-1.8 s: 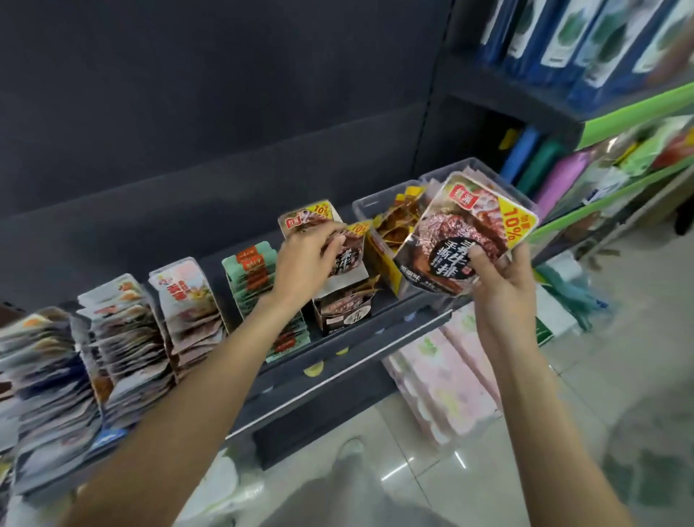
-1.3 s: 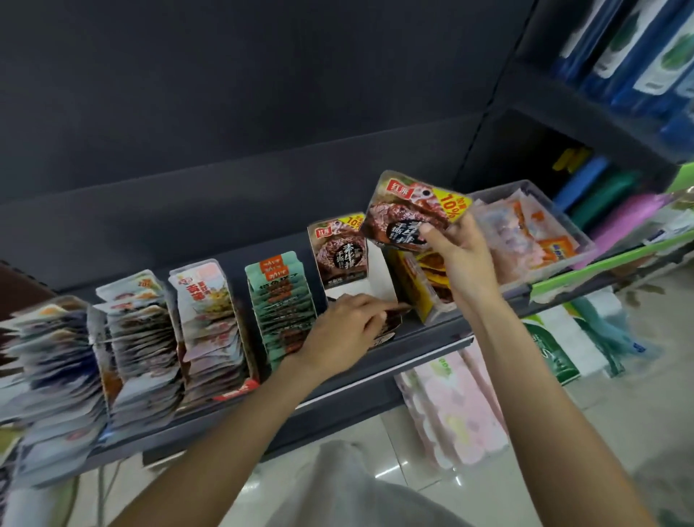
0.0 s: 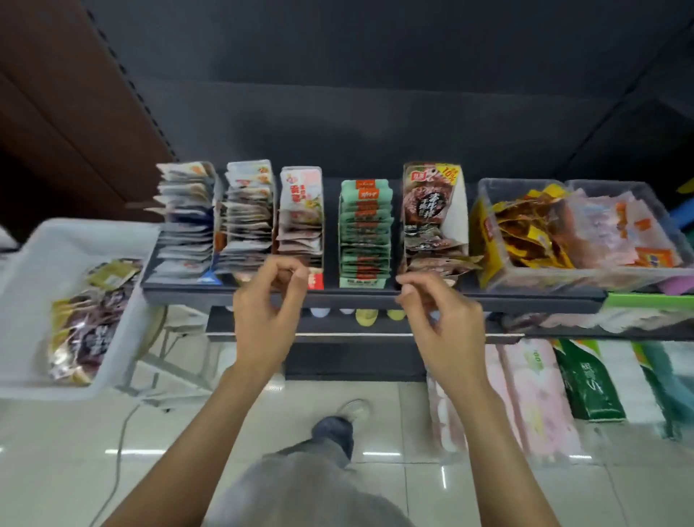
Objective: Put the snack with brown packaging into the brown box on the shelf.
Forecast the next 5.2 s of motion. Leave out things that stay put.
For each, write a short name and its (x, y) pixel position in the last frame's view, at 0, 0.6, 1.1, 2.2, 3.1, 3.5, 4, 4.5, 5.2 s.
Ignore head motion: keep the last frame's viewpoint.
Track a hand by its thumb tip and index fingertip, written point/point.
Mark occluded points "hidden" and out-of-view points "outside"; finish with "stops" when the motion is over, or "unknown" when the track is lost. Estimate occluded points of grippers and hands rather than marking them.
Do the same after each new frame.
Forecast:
brown snack packet: hidden (49, 354) (107, 351) outside (294, 248) (457, 179) hidden hidden hidden
brown snack packet: hidden (65, 306) (98, 298) (5, 262) (475, 399) (598, 290) (491, 171) (439, 234) hidden
left hand: (301, 264)/(308, 273) (15, 383)/(22, 370) (88, 357)/(82, 343) outside (268, 227)/(234, 176) (467, 155)/(470, 152) (437, 243)/(446, 234) (423, 235)/(432, 230) (151, 296)/(158, 295)
right hand: (407, 285)/(398, 280) (127, 370)/(114, 369) (131, 296)/(127, 278) (60, 279)/(40, 270) (529, 400)/(524, 397) (622, 322)/(643, 311) (519, 180)/(518, 170) (457, 216)/(436, 213) (255, 300)/(246, 300)

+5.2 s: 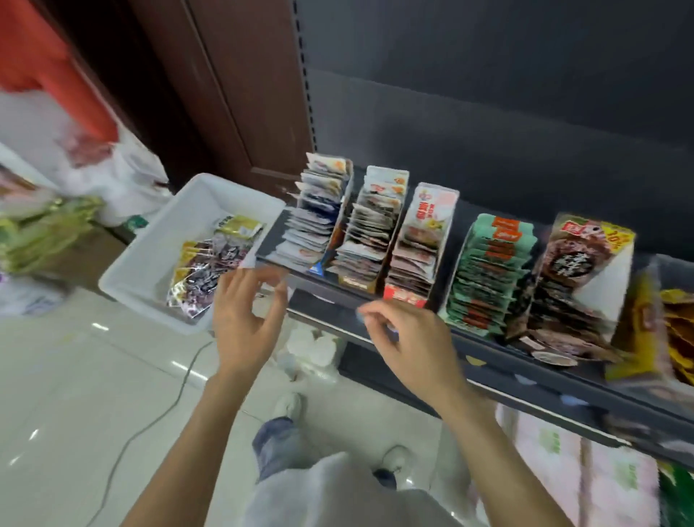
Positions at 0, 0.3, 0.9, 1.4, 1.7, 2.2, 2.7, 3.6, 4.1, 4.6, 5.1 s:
brown snack packet: hidden hidden hidden (208, 253) (207, 247) (170, 214) (168, 179) (649, 253) (588, 295) hidden hidden
brown snack packet: hidden hidden (230, 254) (214, 254) (227, 216) (211, 200) (233, 204) outside outside (591, 263) hidden
left hand: (279, 280)/(283, 279) (183, 289)/(186, 280) (204, 276)/(208, 258) (209, 270)/(227, 247) (197, 254)/(205, 248) (161, 207)/(161, 210) (162, 163)/(167, 155) (634, 241)/(618, 233) (587, 284)/(578, 282) (557, 296)/(561, 288) (488, 220)/(479, 234)
right hand: (367, 315)/(357, 311) (250, 301)/(245, 300) (234, 275)/(238, 239) (236, 246)/(231, 246) (236, 216)/(240, 220) (233, 210)/(227, 202) (264, 203)/(260, 194) outside outside (619, 262)/(593, 247) (589, 237)/(571, 223)

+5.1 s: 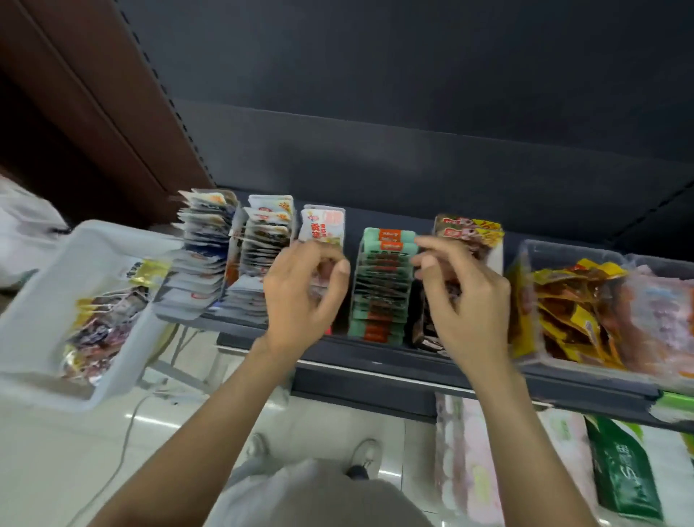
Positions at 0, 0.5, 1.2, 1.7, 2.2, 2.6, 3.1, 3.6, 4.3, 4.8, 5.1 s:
brown snack packet: hidden hidden (108, 343) (55, 315) (15, 269) (203, 281) (489, 220) (474, 252) hidden hidden hidden
brown snack packet: hidden (49, 307) (81, 280) (70, 285) (62, 282) (338, 341) (618, 357) (634, 329) (487, 243) (482, 242) hidden
left hand: (338, 251)/(340, 262) (48, 336)/(54, 319) (91, 351)/(79, 319) (36, 311)/(45, 310) outside (177, 233)/(187, 236) (495, 179)/(488, 175) (495, 233)/(493, 221) (452, 279)/(463, 276) (458, 277)/(463, 259) (327, 250)/(334, 259)
right hand: (429, 254)/(417, 240) (91, 330)/(76, 329) (112, 289)/(117, 287) (110, 285)/(116, 259) (121, 281)/(108, 272) (382, 346)/(391, 340) (637, 368)/(670, 370) (649, 342)/(674, 342) (506, 243)/(510, 235) (508, 257)/(505, 242) (449, 265)/(434, 256)

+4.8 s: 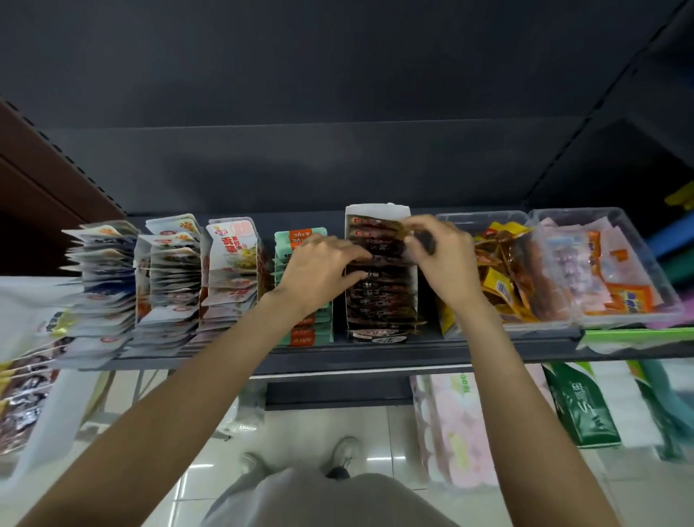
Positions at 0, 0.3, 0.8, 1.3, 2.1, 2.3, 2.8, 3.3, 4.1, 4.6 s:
brown snack packet: hidden hidden outside (39, 417) (6, 397) outside outside (184, 226) (378, 234) hidden
brown snack packet: hidden hidden outside outside (41, 361) outside outside (353, 344) (488, 205) (373, 218)
left hand: (367, 267)/(370, 247) (201, 270)/(217, 277) outside (24, 429)/(1, 406) outside outside outside (170, 223)/(145, 195) (367, 230)/(366, 226) (358, 241)/(363, 225)
right hand: (409, 237)/(405, 223) (324, 261)/(311, 255) outside (5, 386)/(11, 372) (64, 368)/(75, 353) (6, 361)/(12, 347) outside (386, 362)/(387, 361) (501, 229)/(522, 211) (382, 220)/(384, 208)

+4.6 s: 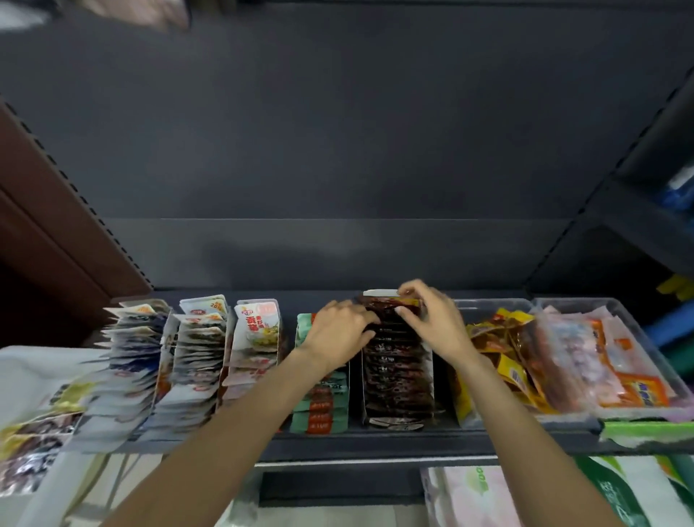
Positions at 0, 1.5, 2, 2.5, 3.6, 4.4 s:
brown snack packet: (23, 466) (23, 466) (23, 466) (34, 467) outside (127, 429)
brown snack packet: hidden hidden hidden (31, 433) outside (274, 503)
left hand: (377, 324)/(380, 308) (146, 388)/(161, 390) outside (11, 475)/outside outside (98, 437)/(119, 402)
right hand: (399, 305)/(400, 295) (248, 373)/(236, 363) outside (29, 460)/(53, 410) (2, 417)/(12, 421) (302, 479)/(311, 477)

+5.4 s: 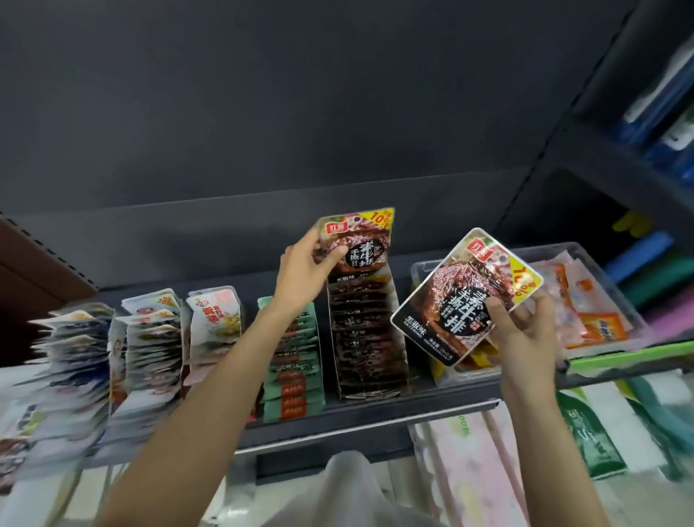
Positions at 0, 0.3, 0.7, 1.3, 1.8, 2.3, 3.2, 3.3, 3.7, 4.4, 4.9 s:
brown snack packet: (357, 244) (366, 297) hidden hidden hidden hidden hidden hidden hidden hidden hidden
brown snack packet: (466, 297) (482, 258) (383, 222) (373, 216) (355, 239) (355, 274) hidden hidden hidden hidden hidden
brown snack packet: (11, 456) (11, 456) (11, 456) (11, 456) (11, 456) (11, 456) (11, 456) (11, 456) (11, 456) outside outside
left hand: (347, 246)/(342, 229) (361, 301)/(357, 289) (336, 274)/(335, 282) (314, 259)/(333, 260) (344, 285)/(353, 273) (345, 284)/(354, 277) outside outside outside outside outside
right hand: (492, 296)/(509, 287) (504, 269)/(525, 253) (402, 217)/(411, 205) (391, 207)/(398, 197) (372, 230)/(382, 206) (363, 257)/(354, 258) (70, 518)/(57, 520) outside outside outside outside

